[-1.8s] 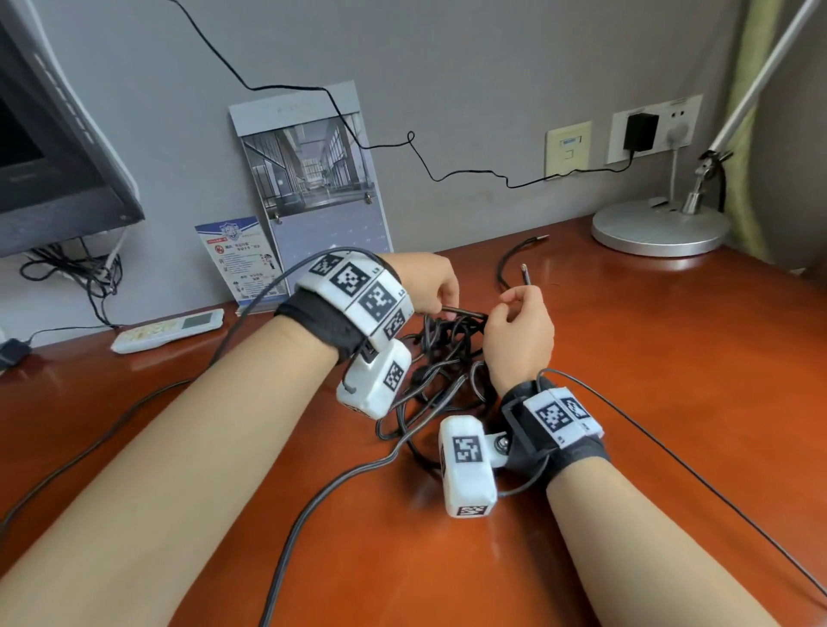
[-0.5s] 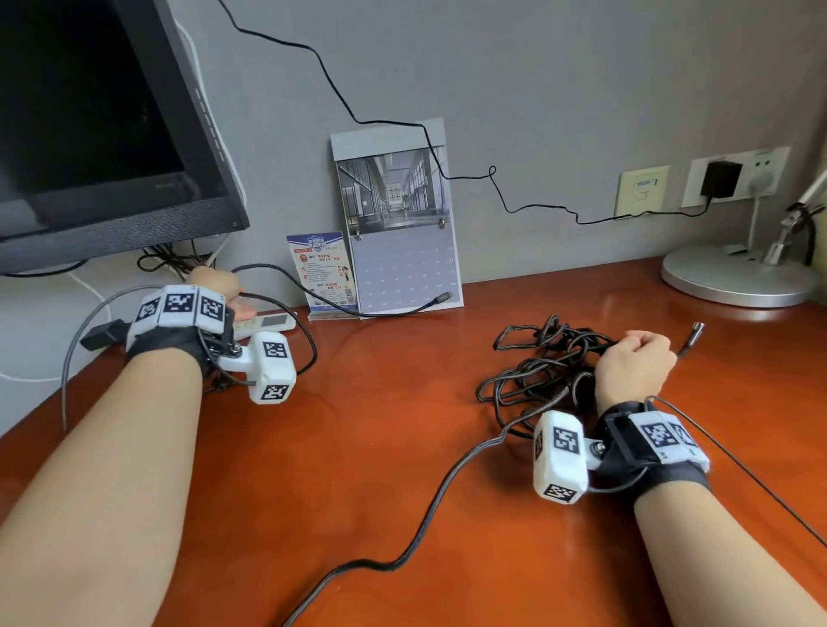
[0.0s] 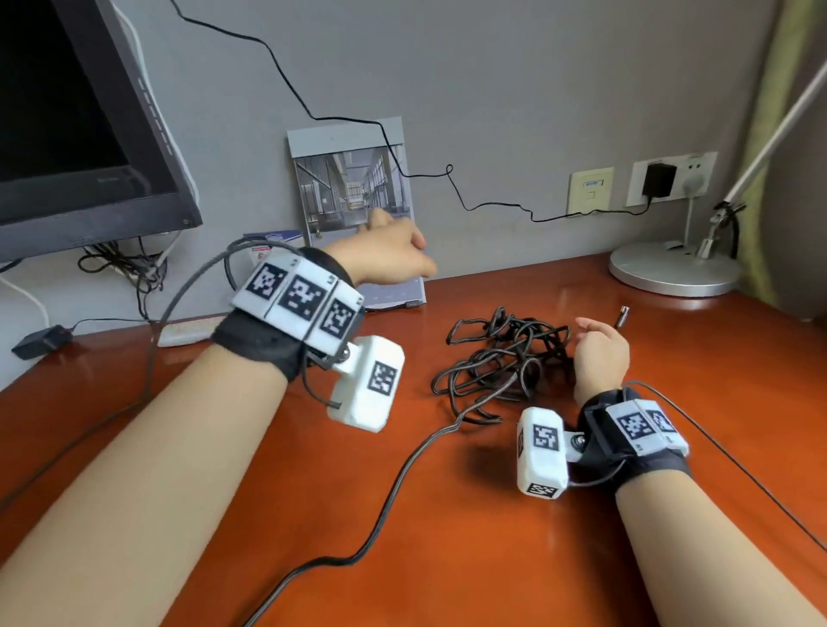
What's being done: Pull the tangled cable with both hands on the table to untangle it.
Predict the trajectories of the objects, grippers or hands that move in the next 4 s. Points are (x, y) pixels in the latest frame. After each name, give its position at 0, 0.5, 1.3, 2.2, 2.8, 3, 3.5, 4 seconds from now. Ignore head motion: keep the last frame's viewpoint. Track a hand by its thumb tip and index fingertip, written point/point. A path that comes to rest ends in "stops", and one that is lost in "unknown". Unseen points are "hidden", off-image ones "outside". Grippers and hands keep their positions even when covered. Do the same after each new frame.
tangled black cable: (504, 358) (554, 356) (521, 318) (505, 303) (522, 313) (512, 309) (517, 315) (519, 317)
left hand: (432, 265)/(425, 249) (575, 335)/(566, 322) (553, 345)/(542, 358) (530, 318)/(527, 318) (545, 336)/(543, 324) (527, 335)/(529, 326) (542, 340)/(535, 328) (552, 336)/(538, 320)
right hand: (583, 344)/(571, 318) (610, 332)/(609, 327) (616, 329)/(618, 334) (564, 339)/(562, 329) (581, 320)/(567, 322) (576, 332)/(576, 319) (569, 323)/(568, 324) (543, 333)/(544, 336)

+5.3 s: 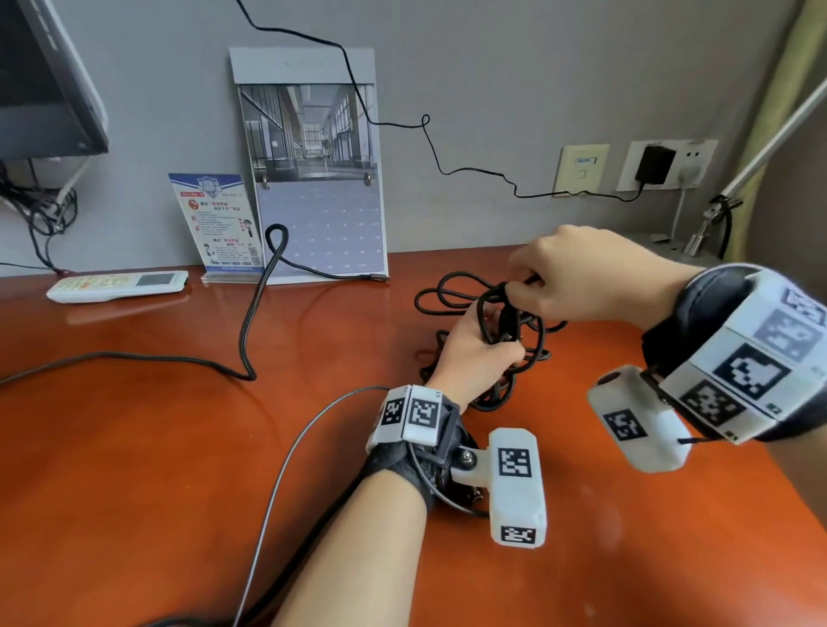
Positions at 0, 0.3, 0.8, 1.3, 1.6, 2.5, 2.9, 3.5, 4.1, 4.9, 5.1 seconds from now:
tangled black cable: (501, 323) (522, 327) (523, 326) (524, 324) (520, 326) (551, 348) (554, 358) (553, 361) (549, 365) (545, 372) (552, 369)
left hand: (516, 346)/(516, 322) (520, 360)/(520, 325) (523, 364)/(519, 329) (534, 357)/(535, 314) (515, 324)/(517, 301) (534, 335)/(551, 322) (547, 348)/(552, 339) (543, 352)/(540, 348) (527, 355)/(525, 325) (506, 341)/(490, 364) (497, 350)/(523, 360)
right hand: (511, 275)/(532, 282) (557, 298)/(568, 332) (608, 216)/(593, 227) (713, 271)/(712, 275) (653, 324)/(652, 319) (624, 310)/(620, 334) (603, 299)/(612, 313) (590, 349)/(592, 355) (564, 333)/(556, 347) (567, 352)/(574, 368) (566, 334)/(557, 336)

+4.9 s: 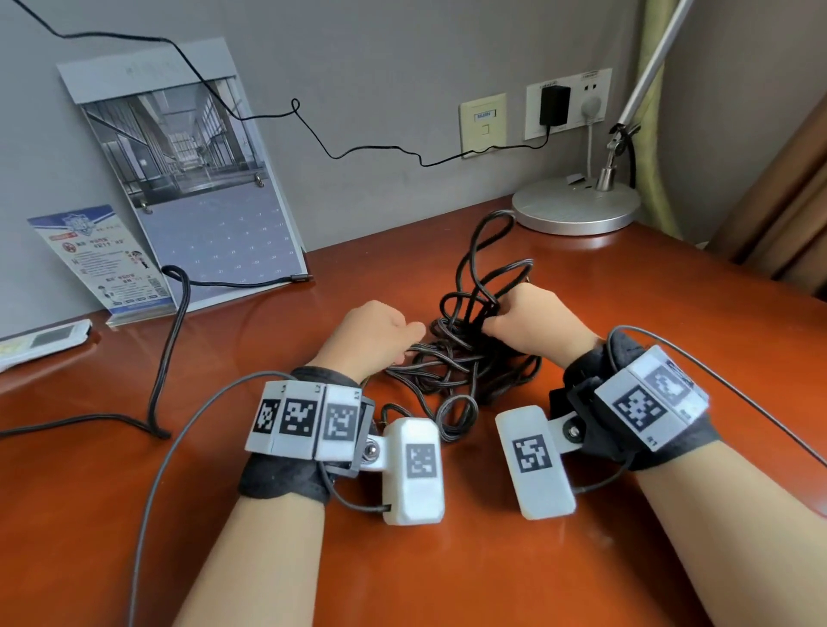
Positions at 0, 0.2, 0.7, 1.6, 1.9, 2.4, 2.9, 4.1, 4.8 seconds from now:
tangled black cable: (465, 343) (471, 337) (462, 322) (456, 315) (461, 314) (449, 317) (447, 324) (441, 320) (437, 329)
left hand: (419, 321)/(403, 349) (412, 331)/(437, 336) (390, 268)/(398, 269) (372, 233)/(390, 239) (420, 247)/(430, 237) (317, 227)/(348, 198) (291, 268)/(322, 253) (406, 286)/(398, 308) (386, 311)/(368, 339)
right hand: (485, 317)/(496, 330) (478, 299)/(474, 302) (479, 272)/(472, 275) (476, 271)/(464, 271) (475, 274)/(467, 276) (467, 260)/(461, 270) (465, 259)/(461, 261) (456, 277)/(451, 279) (467, 273)/(461, 264)

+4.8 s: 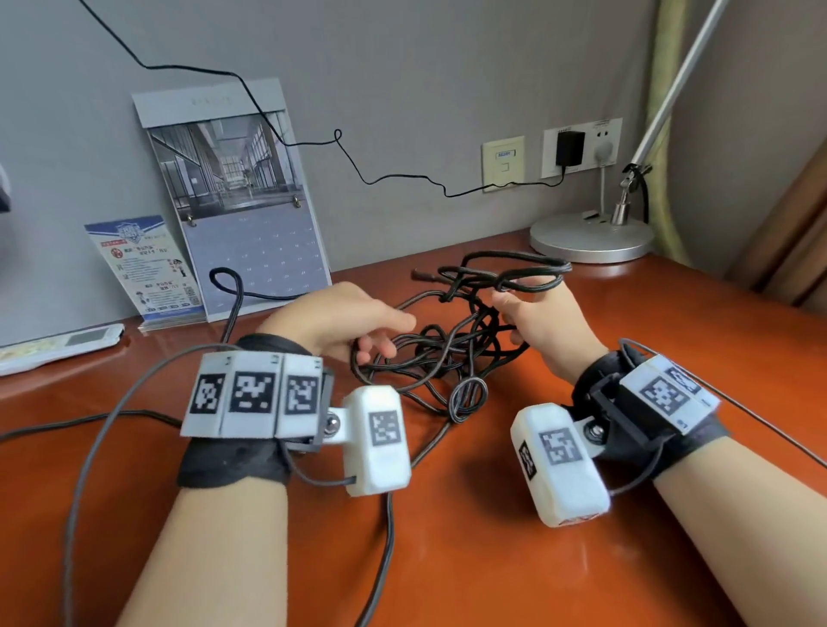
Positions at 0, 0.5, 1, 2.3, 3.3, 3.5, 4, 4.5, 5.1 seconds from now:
left hand: (418, 313)/(400, 339) (394, 239)/(415, 221) (447, 225)/(386, 202) (453, 277)/(451, 282) (382, 318)/(360, 288) (446, 299)/(453, 313) (450, 294)/(442, 310) (484, 309)/(458, 321) (452, 311)/(458, 339)
right hand: (493, 286)/(488, 278) (502, 292)/(513, 303) (484, 310)/(490, 311) (488, 310)/(480, 328) (498, 280)/(490, 299) (480, 292)/(460, 310) (484, 288)/(475, 302) (461, 292)/(456, 318) (481, 273)/(483, 295)

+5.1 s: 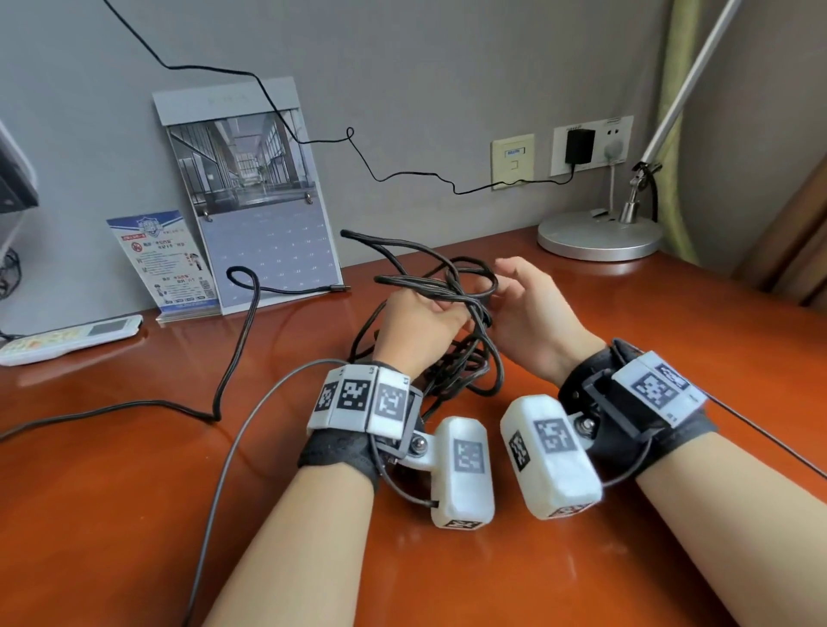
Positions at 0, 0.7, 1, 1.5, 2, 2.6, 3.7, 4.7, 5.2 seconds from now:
tangled black cable: (472, 330) (467, 337) (459, 342) (464, 344) (462, 335) (464, 332) (462, 326) (455, 331) (467, 330)
left hand: (460, 306)/(466, 333) (463, 308)/(476, 309) (472, 318)/(462, 317) (467, 328)/(459, 327) (446, 294)/(447, 316) (406, 290)/(403, 306) (392, 241)/(414, 270) (314, 308)/(324, 298) (419, 274)/(463, 260)
right hand: (489, 269)/(491, 291) (454, 290)/(461, 310) (457, 314)/(446, 320) (469, 318)/(469, 305) (482, 298)/(483, 294) (490, 297)/(480, 291) (502, 314)/(473, 305) (505, 313)/(489, 318) (507, 313)/(485, 311)

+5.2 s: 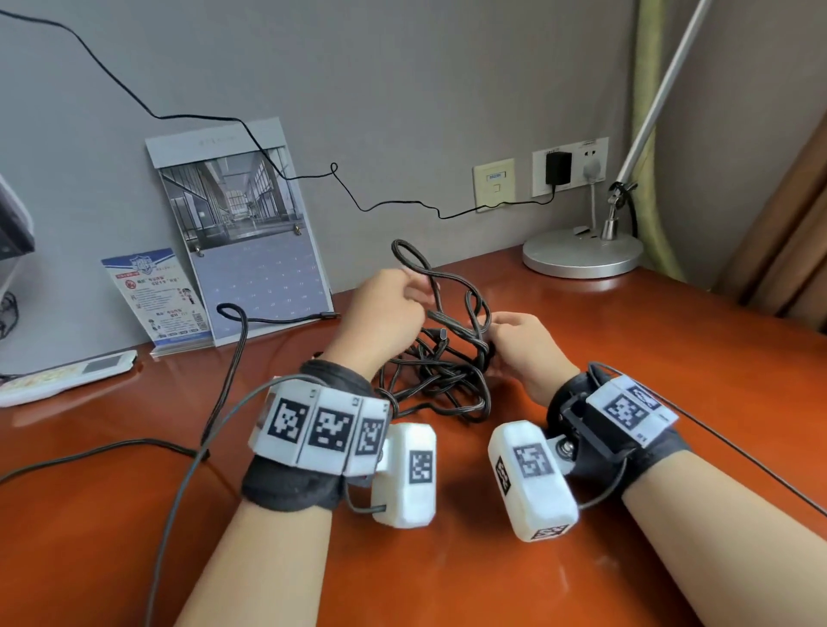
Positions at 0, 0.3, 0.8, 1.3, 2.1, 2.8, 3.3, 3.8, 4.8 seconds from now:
tangled black cable: (450, 356) (457, 348) (438, 328) (427, 331) (407, 306) (319, 341) (324, 350) (314, 363) (306, 363)
left hand: (400, 304)/(442, 288) (422, 356)/(440, 350) (451, 368)/(465, 339) (428, 295)/(437, 300) (408, 320)/(391, 326) (351, 344)/(342, 378) (352, 359)/(346, 381) (347, 367)/(317, 405) (342, 381)/(327, 376)
right hand: (489, 336)/(467, 335) (487, 327)/(479, 319) (456, 309)/(455, 273) (440, 327)/(436, 328) (461, 294)/(454, 310) (375, 329)/(356, 332) (319, 317)/(341, 329) (242, 283)/(260, 300) (275, 216)/(277, 251)

